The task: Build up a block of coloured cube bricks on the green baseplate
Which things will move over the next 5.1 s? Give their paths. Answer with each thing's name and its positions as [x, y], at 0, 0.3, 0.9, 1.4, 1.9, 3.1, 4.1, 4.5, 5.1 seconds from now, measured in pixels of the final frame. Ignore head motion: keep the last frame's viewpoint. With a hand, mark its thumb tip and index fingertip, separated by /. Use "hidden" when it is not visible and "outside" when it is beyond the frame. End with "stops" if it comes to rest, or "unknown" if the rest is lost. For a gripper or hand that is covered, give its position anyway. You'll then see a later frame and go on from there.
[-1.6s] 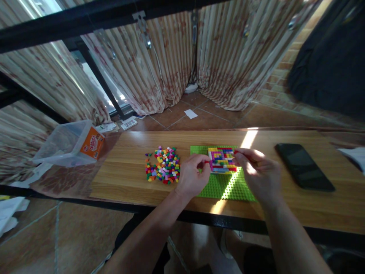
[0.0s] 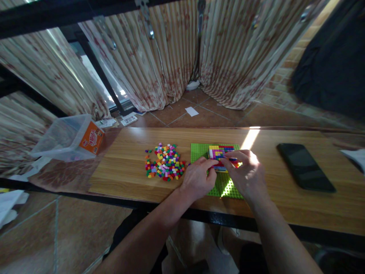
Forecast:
left hand: [212, 169]/[219, 164] [213, 169]/[220, 164] [210, 165]/[216, 163] [212, 162]/[216, 162] [217, 162]/[219, 160] [217, 164]/[217, 158] [178, 157]/[179, 159] [204, 159]/[207, 160] [208, 160]/[211, 161]
right hand: [224, 158]/[225, 158] [223, 160]/[224, 158] [221, 158]/[224, 156] [225, 154]/[226, 155] [232, 152]/[230, 155] [218, 157]/[223, 153] [234, 150]/[234, 151] [213, 160]/[207, 154] [222, 157]/[215, 151]

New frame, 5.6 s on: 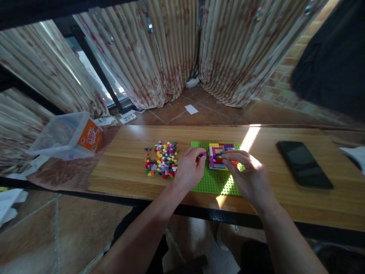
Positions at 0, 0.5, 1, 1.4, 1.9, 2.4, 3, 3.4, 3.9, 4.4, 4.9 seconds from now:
small purple brick: [203, 155] [203, 155] [206, 157] [207, 158] [208, 159] [211, 159] [210, 158] [210, 157] [211, 158] [213, 159] hidden
left hand: [204, 157]/[207, 154] [203, 157]/[207, 155] [206, 158]/[209, 158] [208, 160]/[210, 158] [209, 163]/[212, 159] [211, 162]/[214, 159] [210, 162]/[212, 157] [207, 160]/[212, 160] [207, 161]/[213, 161] [208, 162]/[213, 160] [208, 161]/[210, 156]
right hand: [226, 161]/[222, 158] [226, 161]/[224, 161] [229, 157]/[228, 155] [222, 157]/[226, 154] [223, 158]/[225, 155] [217, 161]/[210, 156] [222, 158]/[215, 155] [227, 158]/[222, 156] [217, 160]/[213, 159] [220, 158]/[218, 157] [217, 156]/[217, 157]

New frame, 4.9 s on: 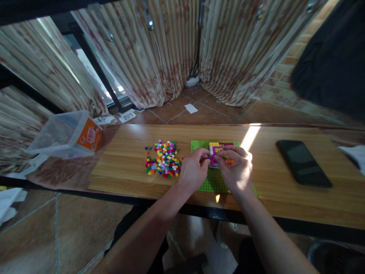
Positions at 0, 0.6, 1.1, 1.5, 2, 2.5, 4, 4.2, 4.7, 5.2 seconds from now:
left hand: [208, 160]/[211, 155] [212, 159]/[212, 151] [211, 159]/[213, 151] [211, 160]/[213, 151] [204, 158]/[205, 153] [174, 164]/[181, 163] [210, 163]/[214, 163] [215, 162]/[218, 163] [219, 161]/[221, 163] [220, 164]/[221, 163]
right hand: [218, 155]/[217, 156] [219, 154]/[218, 156] [216, 154]/[217, 156] [217, 154]/[217, 157] [220, 155]/[220, 156] [221, 154]/[221, 155] [230, 148]/[230, 150] [231, 148]/[230, 150] [232, 149]/[232, 150] [225, 159]/[227, 150]

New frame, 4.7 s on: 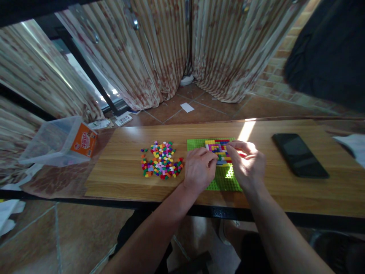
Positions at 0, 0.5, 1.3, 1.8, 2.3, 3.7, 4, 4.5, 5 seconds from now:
left hand: [216, 159]/[218, 160] [217, 162]/[218, 161] [216, 163]/[219, 157] [177, 153]/[183, 153] [180, 159]/[186, 161] [187, 160]/[189, 164] [187, 160]/[189, 164] [186, 161]/[189, 165] [186, 163]/[188, 166]
right hand: [228, 146]/[228, 147] [221, 156]/[224, 147] [223, 153]/[224, 146] stops

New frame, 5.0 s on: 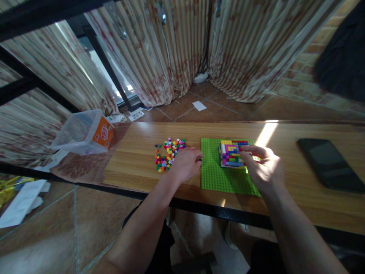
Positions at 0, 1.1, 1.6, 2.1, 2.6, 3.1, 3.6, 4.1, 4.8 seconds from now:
small dark blue brick: [201, 161] [203, 158] [207, 159] [219, 160] [221, 155] [223, 155] hidden hidden [221, 155]
left hand: [199, 161]/[201, 164] [200, 160]/[209, 159] [205, 159]/[213, 161] [216, 163]/[223, 159] [218, 160]/[224, 155] [221, 158]/[228, 151] [219, 158]/[225, 150] [218, 157]/[222, 148] [220, 158]/[219, 152]

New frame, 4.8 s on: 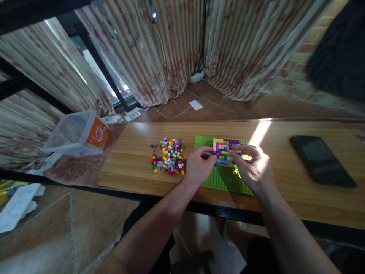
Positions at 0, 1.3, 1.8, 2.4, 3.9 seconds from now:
left hand: [215, 157]/[214, 151] [215, 158]/[214, 151] [215, 157]/[213, 151] [215, 158]/[217, 150] [201, 149]/[204, 143]
right hand: [232, 152]/[232, 150] [233, 152]/[231, 150] [232, 151]/[230, 150] [234, 147]/[236, 140] [233, 146]/[233, 141]

